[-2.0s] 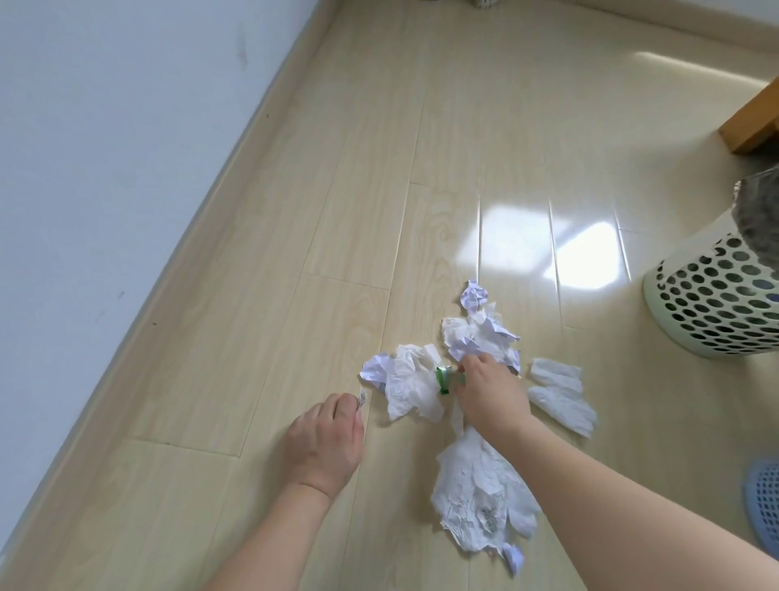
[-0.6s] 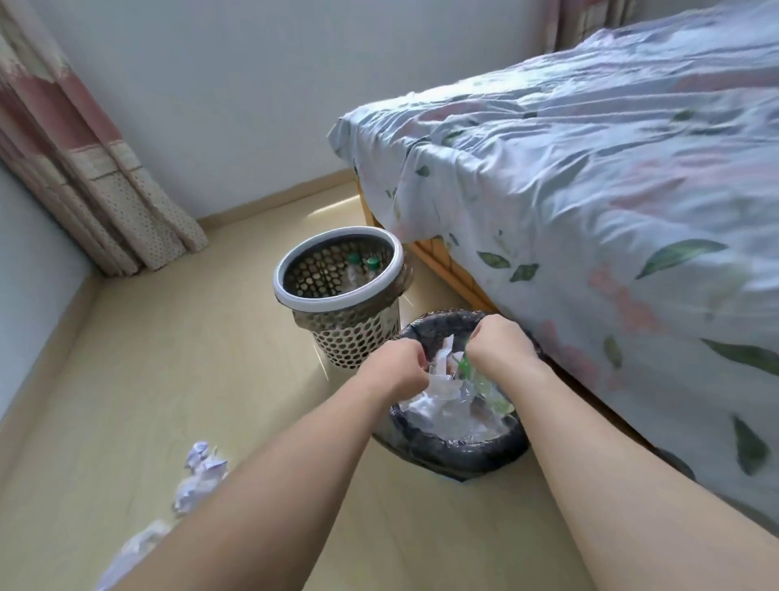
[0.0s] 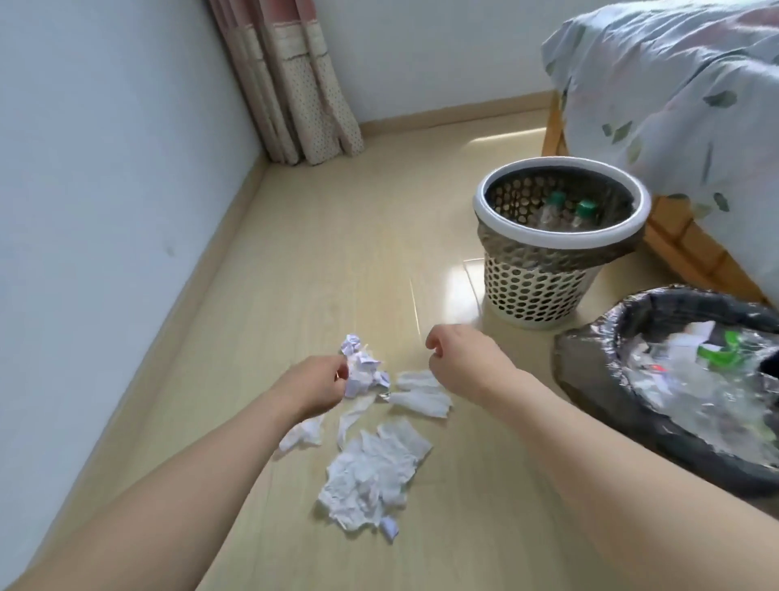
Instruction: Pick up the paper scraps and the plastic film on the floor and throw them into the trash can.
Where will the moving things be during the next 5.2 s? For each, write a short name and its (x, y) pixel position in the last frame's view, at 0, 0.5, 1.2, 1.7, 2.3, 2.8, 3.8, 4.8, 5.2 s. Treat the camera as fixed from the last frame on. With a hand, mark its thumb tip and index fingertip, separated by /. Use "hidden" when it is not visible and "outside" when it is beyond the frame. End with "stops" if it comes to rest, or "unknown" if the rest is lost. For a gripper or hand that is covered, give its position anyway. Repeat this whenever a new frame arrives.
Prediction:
crumpled white tissue piece: (296, 435) (296, 435) (282, 426) (303, 343) (711, 337) hidden hidden hidden hidden
narrow white tissue strip: (351, 417) (347, 420) (366, 373) (383, 327) (720, 359) hidden hidden hidden hidden
crumpled lavender paper scrap: (266, 420) (266, 420) (266, 420) (266, 420) hidden hidden (268, 419) (253, 407) (373, 373)
thin white tissue scrap: hidden hidden hidden hidden hidden hidden hidden (292, 353) (374, 342)
left hand: (334, 377)/(344, 377) (274, 461)/(269, 444) (262, 437)/(262, 447) (279, 341)/(276, 348) (715, 354)/(705, 357) (602, 331)/(602, 340) (256, 431)/(256, 418) (238, 420)/(240, 418) (277, 371)/(281, 376)
right hand: (442, 350)/(429, 339) (335, 428)/(344, 428) (314, 394)/(316, 401) (398, 329)/(399, 351) outside (699, 280)/(690, 275) (307, 384)/(310, 376) (299, 350)/(301, 356) (384, 336)/(384, 345)

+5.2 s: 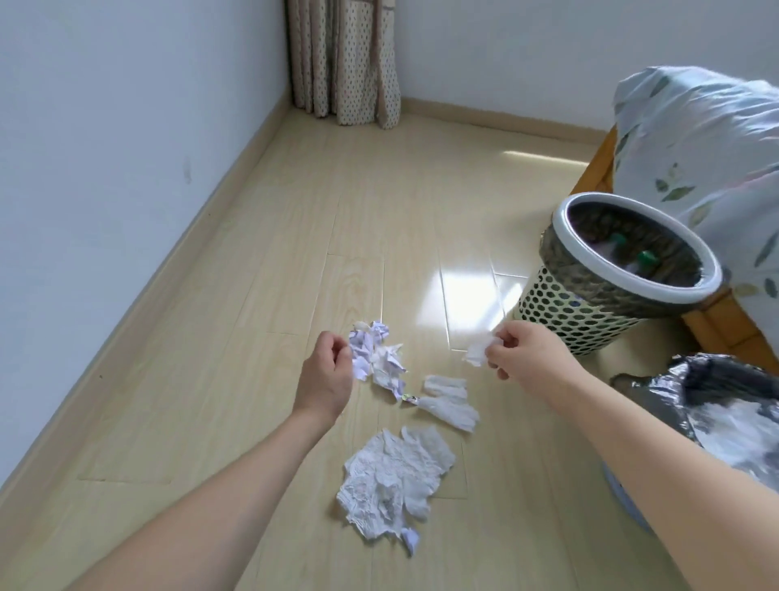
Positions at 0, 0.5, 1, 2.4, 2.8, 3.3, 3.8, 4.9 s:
crumpled lavender paper scrap: (444, 377) (757, 376) hidden hidden hidden hidden hidden hidden
thin white tissue scrap: (480, 350) outside hidden hidden hidden hidden hidden hidden
flat lavender paper scrap: (360, 368) (360, 368) hidden (332, 335) (422, 327) hidden hidden hidden
folded white tissue: (447, 403) (447, 403) (447, 403) (430, 340) (549, 407) outside hidden hidden
tiny dark foil scrap: (411, 400) (411, 400) (411, 400) (411, 400) (411, 400) hidden hidden (412, 381)
left hand: (342, 348)/(346, 355) (772, 380)/(768, 384) (587, 326)/(575, 330) (335, 332)/(316, 353) (431, 327)/(402, 350) outside (656, 359)/(649, 355) (411, 395)/(410, 387)
right hand: (494, 346)/(491, 356) outside (767, 347)/(749, 342) (460, 334)/(462, 345) (571, 377)/(567, 391) outside outside/(763, 376) (424, 374)/(423, 357)

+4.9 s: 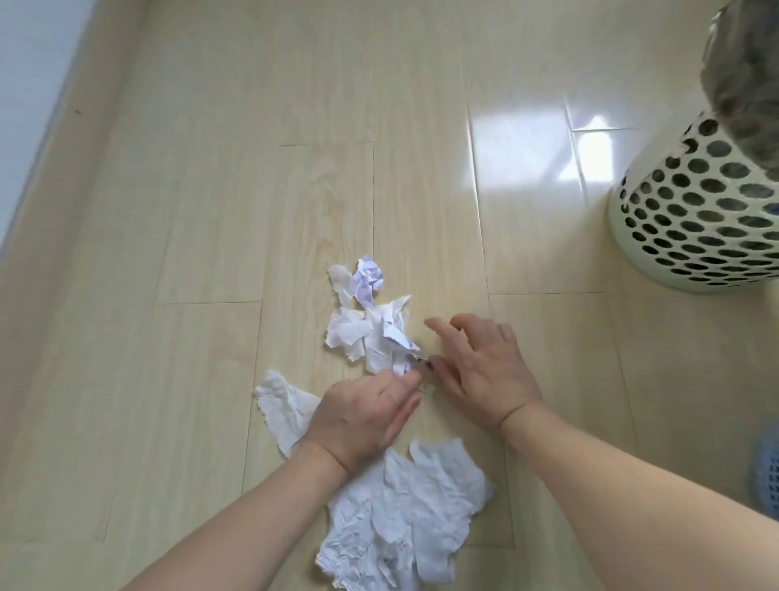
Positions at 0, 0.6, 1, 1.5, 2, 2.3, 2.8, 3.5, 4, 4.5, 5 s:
tiny dark foil scrap: (420, 359) hidden hidden hidden (430, 349) (439, 341) (710, 443) outside hidden hidden hidden
left hand: (415, 394)/(417, 375) (422, 388)/(412, 384) (405, 392)/(423, 380) (382, 408)/(389, 416) (405, 392)/(388, 408) (410, 387)/(397, 396) (449, 405)/(429, 441) outside (159, 486)/(194, 444) (262, 428)/(266, 406) (262, 415)/(264, 402)
right hand: (436, 354)/(435, 322) (456, 342)/(446, 333) (461, 343)/(451, 326) (427, 369)/(454, 362) (446, 348)/(449, 349) (451, 340)/(451, 346) (740, 427)/(723, 428) outside (400, 567)/(399, 541) (359, 337)/(366, 315) (327, 264)/(333, 268)

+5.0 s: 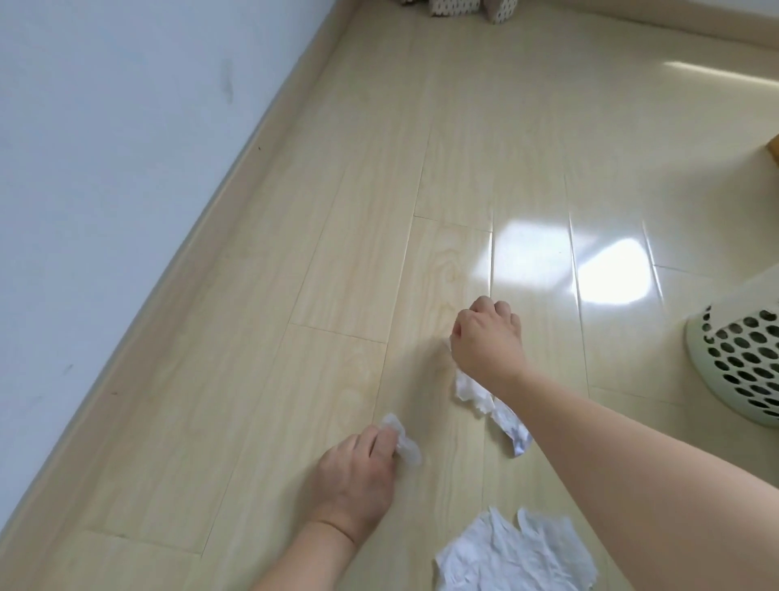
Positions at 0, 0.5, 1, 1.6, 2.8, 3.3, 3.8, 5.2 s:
triangular white tissue piece: (400, 440) (398, 440) (398, 443) outside hidden hidden hidden hidden
small off-white tissue scrap: (455, 340) (448, 340) (568, 416) outside hidden hidden hidden hidden
crumpled lavender paper ball: (483, 343) (483, 343) (483, 343) (483, 343) (483, 343) (485, 348) (462, 306) outside
small white paper scrap: hidden hidden hidden hidden hidden hidden (523, 387) outside
left hand: (388, 456)/(392, 443) (388, 459)/(392, 446) (374, 446)/(380, 434) outside (427, 431)/(426, 420) (462, 343)/(488, 332) (442, 308)/(442, 308) outside
right hand: (466, 329)/(463, 333) (456, 336)/(452, 340) (575, 437)/(573, 446) outside (550, 449)/(535, 420) (501, 387)/(491, 388) (545, 377)/(540, 388) outside

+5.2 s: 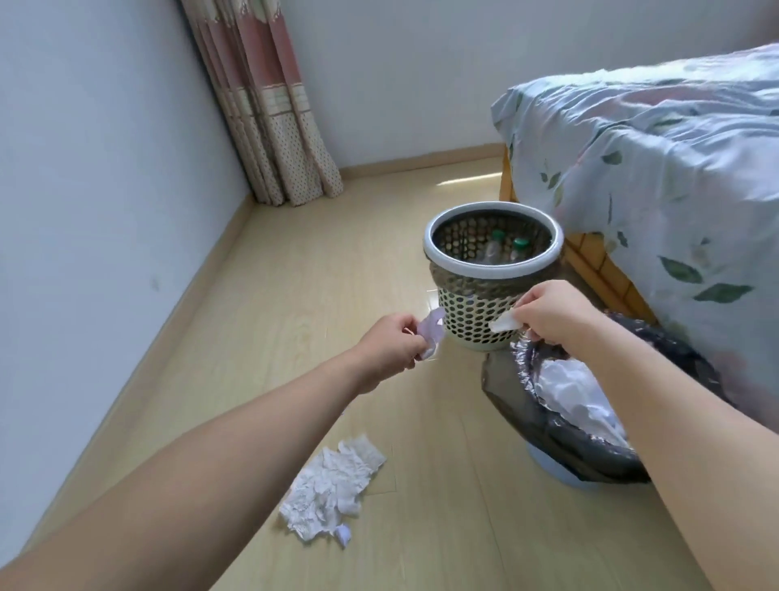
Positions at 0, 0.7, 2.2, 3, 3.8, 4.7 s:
small crumpled white tissue: (317, 390) (317, 390) (313, 396) (350, 348) hidden hidden
folded lavender paper scrap: (348, 379) (348, 379) (335, 376) (445, 331) hidden hidden
oblong white tissue piece: (341, 392) (341, 392) (341, 392) (341, 392) hidden (325, 403)
left hand: (412, 348)/(420, 345) (467, 350)/(475, 354) (299, 402)/(300, 406) (337, 348)/(334, 352) (483, 328)/(493, 328) (295, 406)/(293, 414)
right hand: (516, 315)/(512, 321) (558, 327)/(552, 333) (335, 380)/(338, 381) (441, 326)/(451, 349) (590, 312)/(587, 302) (364, 407)/(370, 395)

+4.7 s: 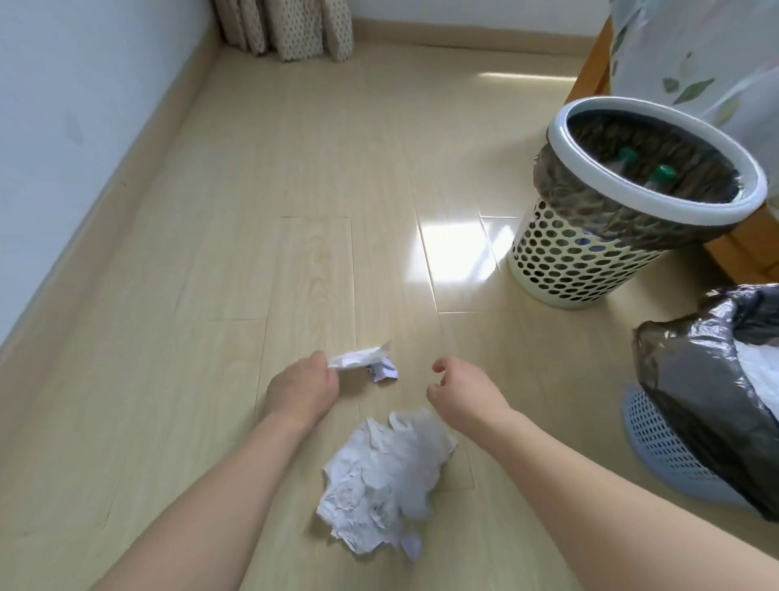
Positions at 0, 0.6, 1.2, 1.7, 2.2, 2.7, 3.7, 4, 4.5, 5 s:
oblong white tissue piece: (357, 358) (327, 369) (312, 351) (553, 302) outside hidden hidden hidden hidden hidden
small lavender paper scrap: (383, 370) (351, 373) (427, 337) (716, 338) hidden hidden hidden hidden hidden hidden
large wrinkled tissue with lavender scrap: (359, 494) (359, 494) (359, 494) (359, 494) hidden hidden (361, 491) (360, 491) (305, 418) (445, 396)
large white tissue sheet: (414, 457) (414, 457) (414, 457) (414, 457) hidden hidden (413, 453) (406, 452) (421, 405) (593, 376)
left hand: (322, 364)/(318, 374) (308, 382)/(305, 369) (298, 359)/(299, 376) (561, 330)/(557, 335) outside outside (334, 468)/(326, 455) (341, 461)/(319, 472) (272, 434)/(265, 446) (454, 366)/(465, 380)
right hand: (437, 382)/(436, 361) (345, 369)/(357, 371) (450, 334)/(459, 356) (770, 339)/(768, 368) outside outside (447, 465)/(450, 447) (436, 457)/(434, 448) (454, 393)/(455, 423) (697, 352)/(664, 367)

